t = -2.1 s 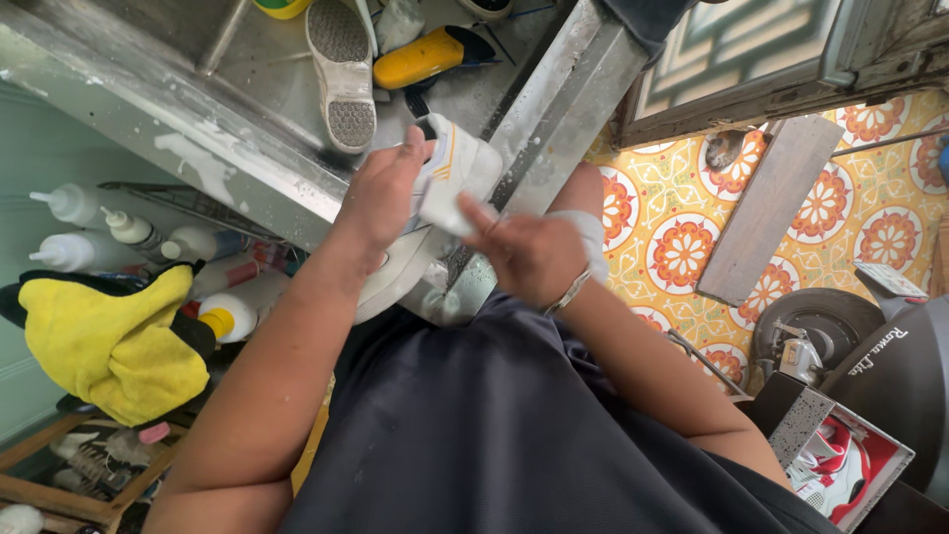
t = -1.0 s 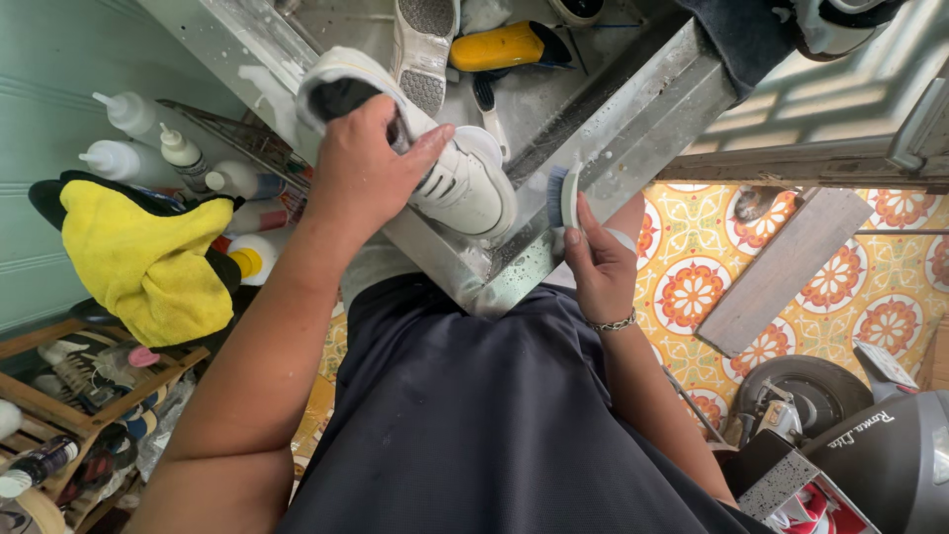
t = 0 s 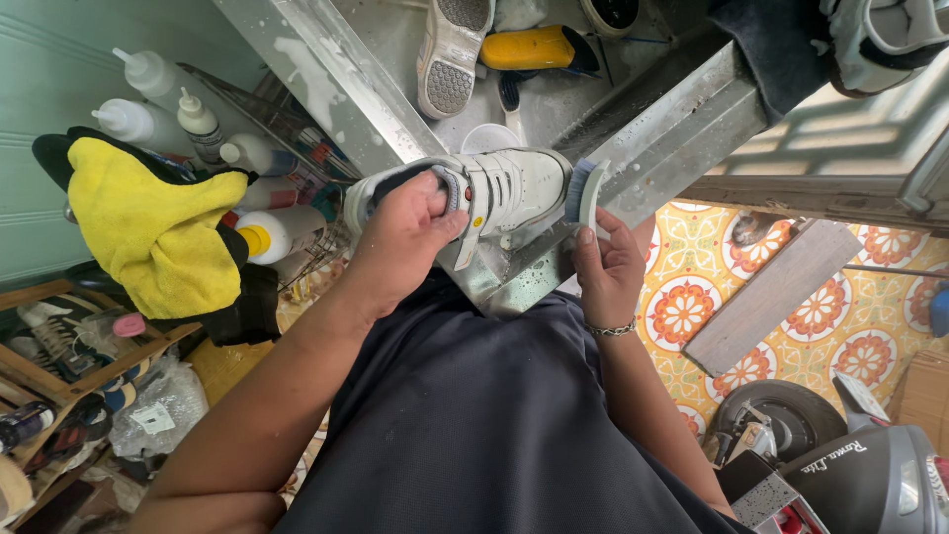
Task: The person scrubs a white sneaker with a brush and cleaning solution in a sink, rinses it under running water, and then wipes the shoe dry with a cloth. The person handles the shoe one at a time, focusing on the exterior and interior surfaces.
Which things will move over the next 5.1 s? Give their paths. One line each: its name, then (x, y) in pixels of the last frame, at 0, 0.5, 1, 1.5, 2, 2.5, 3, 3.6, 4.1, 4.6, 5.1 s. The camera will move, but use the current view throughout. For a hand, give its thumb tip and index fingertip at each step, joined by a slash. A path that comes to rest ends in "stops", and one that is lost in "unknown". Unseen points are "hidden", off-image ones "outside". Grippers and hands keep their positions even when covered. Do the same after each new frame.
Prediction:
white sneaker with velcro strap and yellow stripes: (467, 196) (454, 184) (471, 206) (464, 195) (465, 190) (478, 195) (449, 219) (475, 209) (474, 210) (474, 213) (482, 208)
pale long-handled brush with blue bristles: (587, 196) (490, 211) (619, 104) (541, 173) (578, 157) (584, 132) (559, 105) (577, 129) (587, 77) (560, 124) (526, 181)
left hand: (464, 214)/(481, 178) (459, 202)/(455, 175) (477, 215)/(468, 174) (485, 222)/(468, 173) (483, 217)/(501, 177) (464, 226)/(475, 178) (468, 169)/(452, 160) (485, 188)/(460, 179) (488, 205)/(465, 183) (487, 206)/(473, 183) (497, 199)/(491, 181)
right hand: (581, 234)/(589, 211) (472, 253)/(484, 242) (549, 102)/(574, 130) (484, 206)/(511, 192) (499, 205)/(515, 198) (503, 196)/(523, 182) (495, 182)/(523, 162) (503, 199)/(541, 177) (557, 125)/(578, 122) (498, 168)/(497, 157) (559, 214)/(551, 144)

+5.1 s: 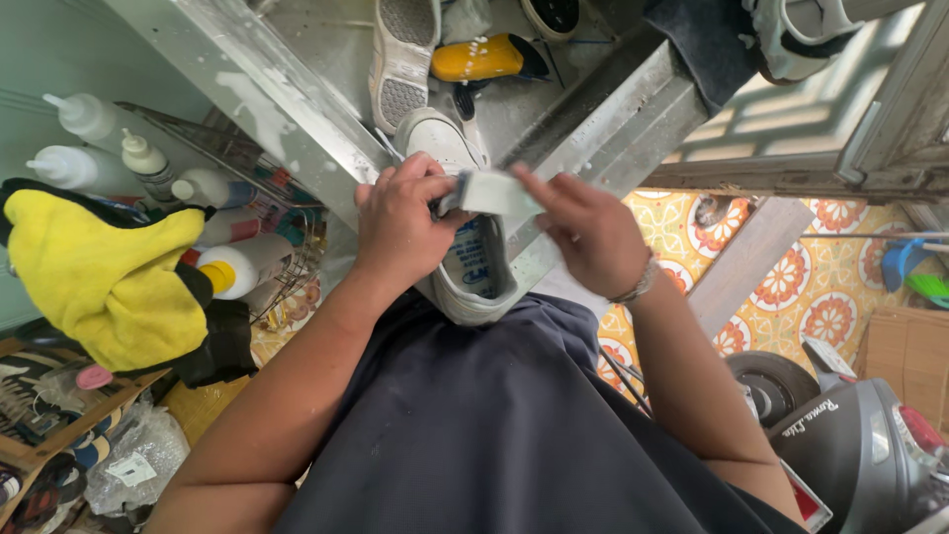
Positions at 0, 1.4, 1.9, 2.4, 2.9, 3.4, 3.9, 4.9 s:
white sneaker with velcro strap and yellow stripes: (460, 223) (461, 221) (460, 219) (473, 217) (473, 214) (472, 213) (473, 217) (461, 106)
pale long-handled brush with blue bristles: (501, 194) (563, 214) (498, 208) (529, 185) (496, 215) (487, 214) (582, 144) (580, 168)
left hand: (474, 213)/(466, 195) (476, 212)/(475, 199) (457, 215)/(478, 193) (448, 230)/(471, 196) (440, 225)/(470, 196) (439, 225)/(469, 196) (454, 219)/(475, 193) (404, 162)/(442, 141)
right hand: (536, 223)/(522, 157) (577, 223)/(595, 184) (550, 156)/(527, 171) (618, 124)/(582, 150) (610, 116)/(575, 153) (598, 109)/(563, 150) (708, 109)/(664, 116) (510, 160)/(549, 167)

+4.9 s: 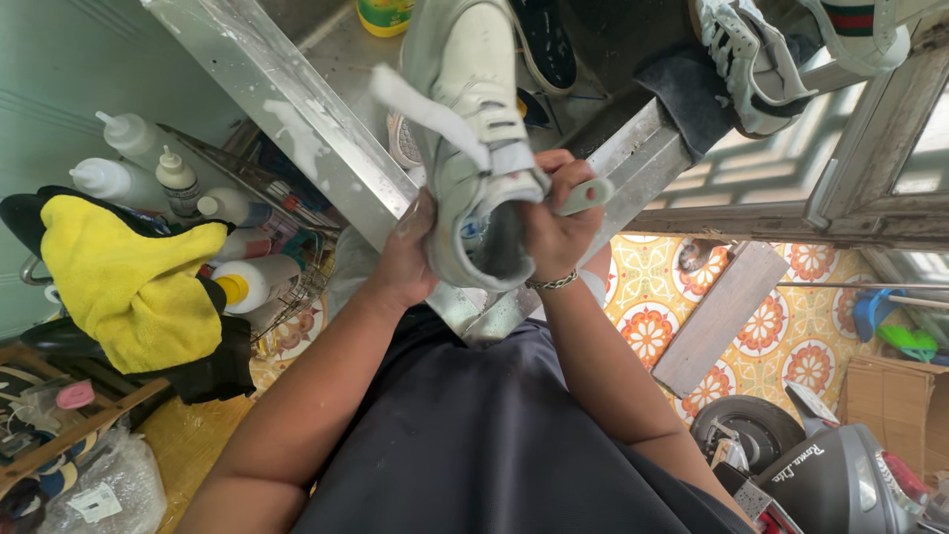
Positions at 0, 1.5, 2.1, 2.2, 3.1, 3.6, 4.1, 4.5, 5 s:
white sneaker with velcro strap and yellow stripes: (474, 141) (387, 72) (527, 186) (532, 190) (537, 184) (538, 183) (557, 185) (567, 194) (566, 213)
pale long-handled brush with blue bristles: (578, 197) (469, 203) (535, 257) (534, 246) (542, 229) (533, 242) (529, 265) (527, 264) (509, 270)
left hand: (421, 188)/(454, 171) (364, 90)/(383, 64) (525, 192)/(520, 166) (530, 195)/(527, 177) (525, 188)/(533, 183) (523, 189)/(534, 180) (530, 207)/(535, 149) (537, 212)/(545, 149) (532, 238)/(540, 151)
right hand: (516, 188)/(551, 195) (483, 213)/(492, 205) (536, 279)/(524, 245) (534, 270)/(530, 245) (547, 248)/(545, 238) (536, 265)/(538, 233) (530, 277)/(525, 260) (527, 276)/(522, 269) (515, 274)/(512, 257)

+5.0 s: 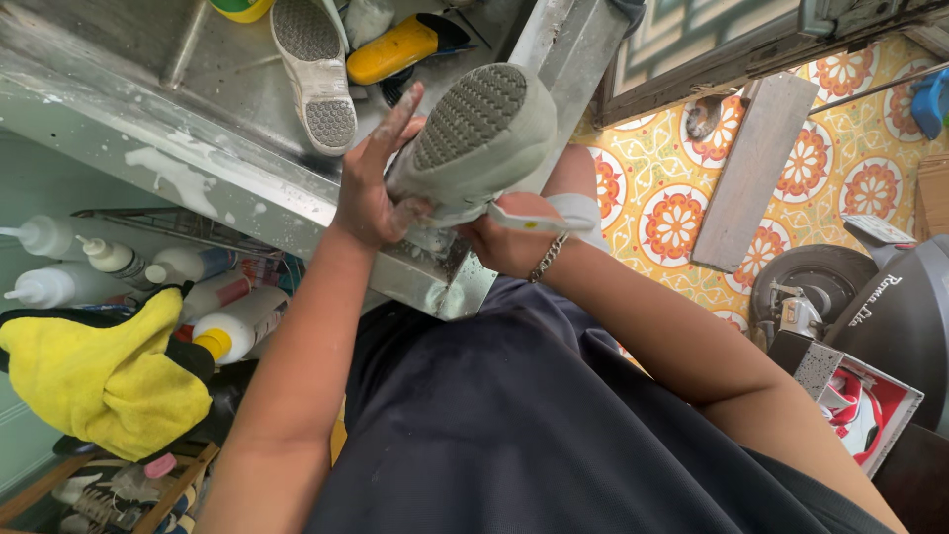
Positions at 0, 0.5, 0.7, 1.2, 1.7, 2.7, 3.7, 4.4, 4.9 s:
white sneaker with velcro strap and yellow stripes: (467, 148) (453, 139) (449, 136) (453, 132) (456, 128) (447, 130) (450, 121) (450, 125) (450, 112)
pale long-handled brush with blue bristles: (454, 227) (438, 239) (433, 234) (426, 248) (442, 235) (441, 223) (456, 211) (436, 220) (441, 225)
left hand: (437, 192)/(412, 88) (442, 205)/(422, 120) (433, 204)/(418, 125) (445, 190)/(421, 129) (443, 182)/(422, 134) (429, 170)/(423, 126) (430, 165)/(428, 124) (433, 173)/(425, 124) (440, 161)/(421, 126)
right hand: (459, 231)/(451, 213) (443, 247)/(435, 225) (445, 246)/(436, 223) (432, 237)/(430, 220) (447, 262)/(444, 221) (461, 260)/(459, 207) (451, 242)/(457, 207) (445, 229)/(442, 211) (456, 236)/(457, 235)

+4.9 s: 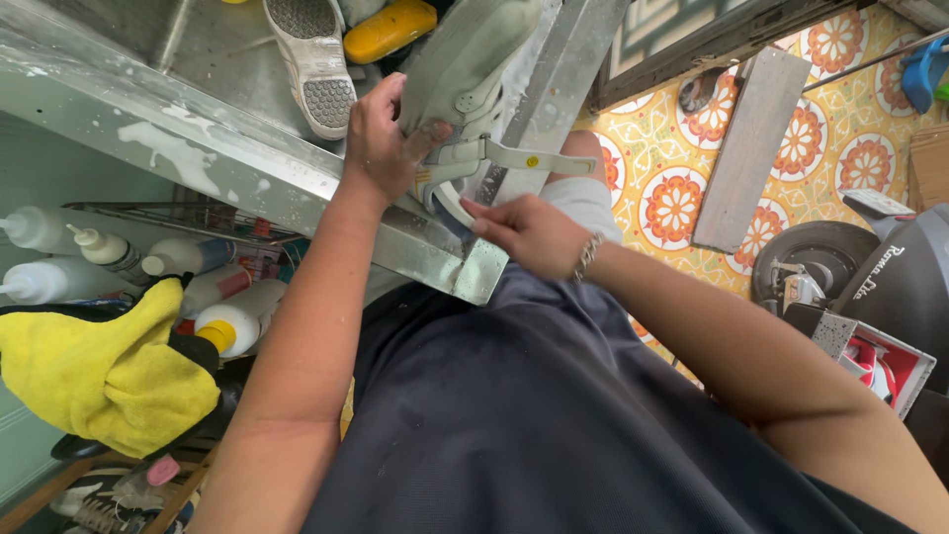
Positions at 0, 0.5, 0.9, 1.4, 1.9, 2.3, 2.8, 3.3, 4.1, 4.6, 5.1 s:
pale long-handled brush with blue bristles: (454, 211) (444, 205) (438, 203) (444, 211) (446, 198) (445, 186) (477, 165) (455, 173) (480, 126) (464, 171) (479, 148)
left hand: (455, 136)/(432, 107) (459, 139)/(432, 107) (459, 135)/(432, 106) (456, 131)/(430, 109) (450, 109)/(437, 113) (447, 99)/(437, 112) (444, 81)/(440, 109) (450, 83)/(441, 118) (450, 86)/(442, 124) (455, 105)/(442, 123) (458, 107)/(441, 131)
right hand: (470, 221)/(469, 221) (459, 218)/(454, 210) (447, 221)/(446, 204) (452, 230)/(447, 203) (463, 228)/(458, 193) (451, 204)/(450, 206) (485, 172)/(485, 171) (479, 182)/(479, 175) (500, 153)/(503, 155) (490, 190)/(476, 157) (499, 178)/(490, 137)

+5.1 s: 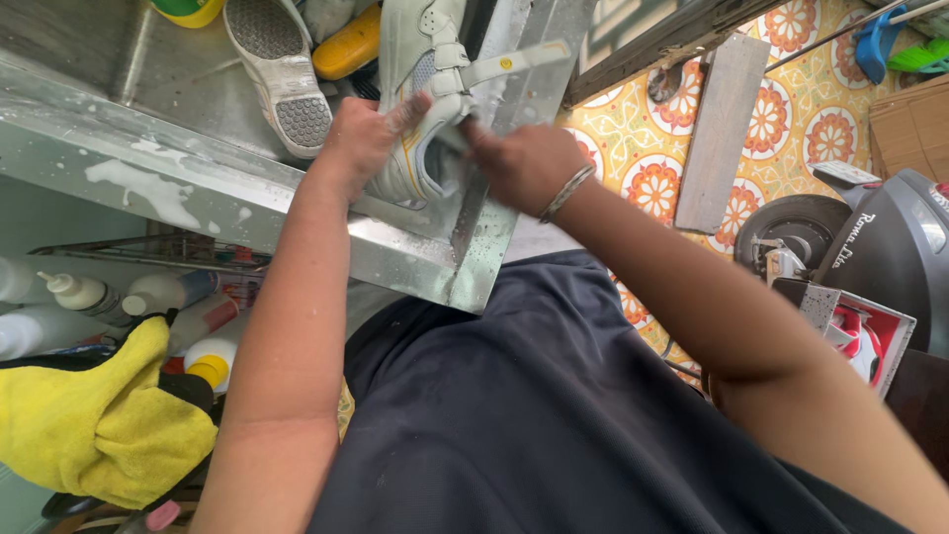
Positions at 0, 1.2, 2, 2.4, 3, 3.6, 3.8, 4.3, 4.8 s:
white sneaker with velcro strap and yellow stripes: (423, 89) (183, 28) (210, 91) (307, 140) (407, 234) (410, 215) (411, 208) (408, 206) (400, 207)
pale long-handled brush with blue bristles: (452, 141) (410, 195) (426, 114) (481, 112) (463, 193) (440, 185) (436, 189) (442, 191) (424, 158)
left hand: (427, 102)/(412, 129) (169, 131)/(276, 1) (201, 66)/(242, 15) (300, 99)/(316, 79) (384, 201)/(408, 169) (457, 260)/(426, 116) (455, 258)/(426, 112) (455, 264)/(427, 114) (453, 242)/(399, 97)
right hand: (476, 168)/(462, 129) (359, 163)/(340, 134) (448, 129)/(428, 108) (524, 162)/(493, 109) (470, 218)/(464, 195) (455, 216)/(442, 166) (450, 229)/(433, 174) (457, 229)/(436, 184) (444, 206)/(424, 149)

